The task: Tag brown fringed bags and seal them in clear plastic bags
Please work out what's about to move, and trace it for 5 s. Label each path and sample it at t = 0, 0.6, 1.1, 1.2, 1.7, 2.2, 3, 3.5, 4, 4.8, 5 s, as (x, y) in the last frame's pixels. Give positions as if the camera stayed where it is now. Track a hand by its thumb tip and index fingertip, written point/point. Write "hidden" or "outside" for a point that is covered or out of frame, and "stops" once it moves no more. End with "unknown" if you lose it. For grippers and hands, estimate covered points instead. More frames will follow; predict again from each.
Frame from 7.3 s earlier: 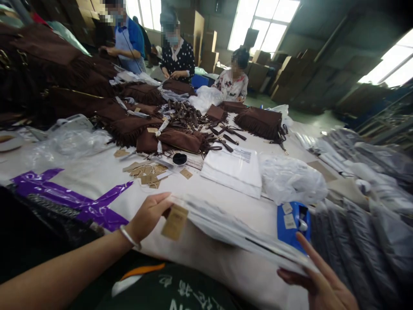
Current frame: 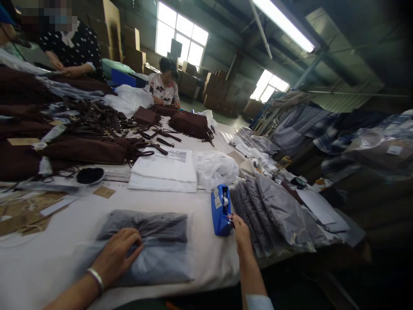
bag wrapped in clear plastic: (143, 246) (143, 246) (142, 251) (140, 256) (140, 250) (139, 251) (139, 249) (140, 248) (141, 247) (132, 247) (132, 247)
piece of clear tape: (230, 218) (232, 223) (233, 225) (232, 231) (158, 228) (158, 229) (159, 241) (161, 240) (160, 243) (145, 252) (143, 255)
left hand: (143, 247)/(139, 246) (142, 246)/(139, 247) (138, 248)/(138, 248) (138, 250)/(138, 249) (138, 251)/(139, 249) (138, 251)/(138, 249) (138, 250)/(138, 249) (139, 249)/(139, 248) (138, 249)/(139, 249) (140, 259)/(147, 254) (140, 258)/(145, 259)
right hand: (235, 217)/(230, 218) (240, 221)/(237, 216) (235, 239)/(247, 230) (226, 239)/(240, 226) (160, 240)/(159, 214) (162, 245)/(158, 218) (165, 239)/(162, 238) (162, 245)/(164, 250) (161, 251)/(168, 241) (158, 267)/(156, 240) (158, 265)/(152, 239)

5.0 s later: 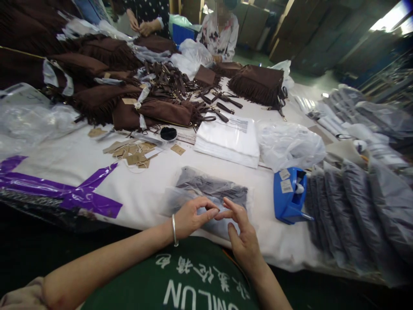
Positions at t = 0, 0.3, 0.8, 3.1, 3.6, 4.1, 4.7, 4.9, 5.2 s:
bag wrapped in clear plastic: (208, 201) (208, 201) (208, 201) hidden (204, 203) (203, 207) (198, 208) (196, 206) (194, 205)
piece of clear tape: hidden hidden hidden (304, 213) (307, 215) (259, 214) (177, 184) (178, 186) (166, 184)
right hand: (232, 225)/(228, 201) (230, 224)/(225, 200) (227, 225)/(223, 200) (294, 213)/(292, 208) (317, 216)/(312, 217) (248, 208)/(252, 212) (181, 184)/(190, 186) (183, 184)/(185, 186) (173, 185)/(172, 185)

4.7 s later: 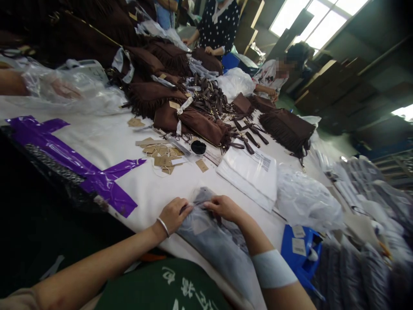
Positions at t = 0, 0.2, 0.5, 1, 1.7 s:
left hand: (192, 207)/(188, 211) (192, 207)/(187, 212) (192, 207)/(187, 212) (191, 209)/(195, 200) (195, 222)/(205, 220)
right hand: (206, 207)/(213, 213) (212, 212)/(211, 213) (203, 210)/(200, 208) (209, 224)/(204, 216) (225, 216)/(209, 208)

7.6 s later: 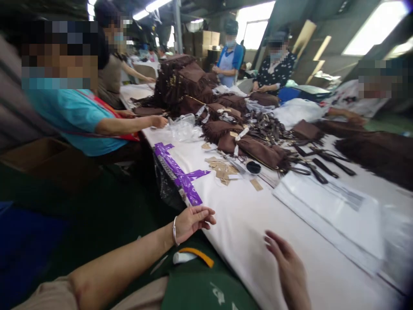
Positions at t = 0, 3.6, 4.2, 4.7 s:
brown fringed bag with tag: (253, 151) (274, 202) (377, 243) (293, 242)
left hand: (209, 213)/(213, 215) (310, 177)/(301, 173) (363, 199)/(344, 208) (256, 243)/(252, 245)
right hand: (273, 246)/(270, 237) (369, 296)/(360, 283) (342, 273)/(388, 258) (295, 299)/(293, 274)

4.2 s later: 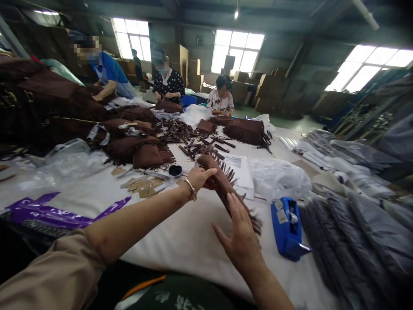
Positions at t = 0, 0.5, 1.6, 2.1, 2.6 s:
brown fringed bag with tag: (227, 191) (210, 217) (209, 218) (209, 217) (213, 216)
left hand: (218, 169)/(215, 179) (186, 240)/(186, 244) (170, 221)/(173, 225) (173, 217)/(178, 220) (186, 221)/(188, 223)
right hand: (221, 221)/(231, 197) (225, 256)/(218, 239) (188, 245)/(184, 231) (184, 226)/(182, 228) (188, 234)/(193, 220)

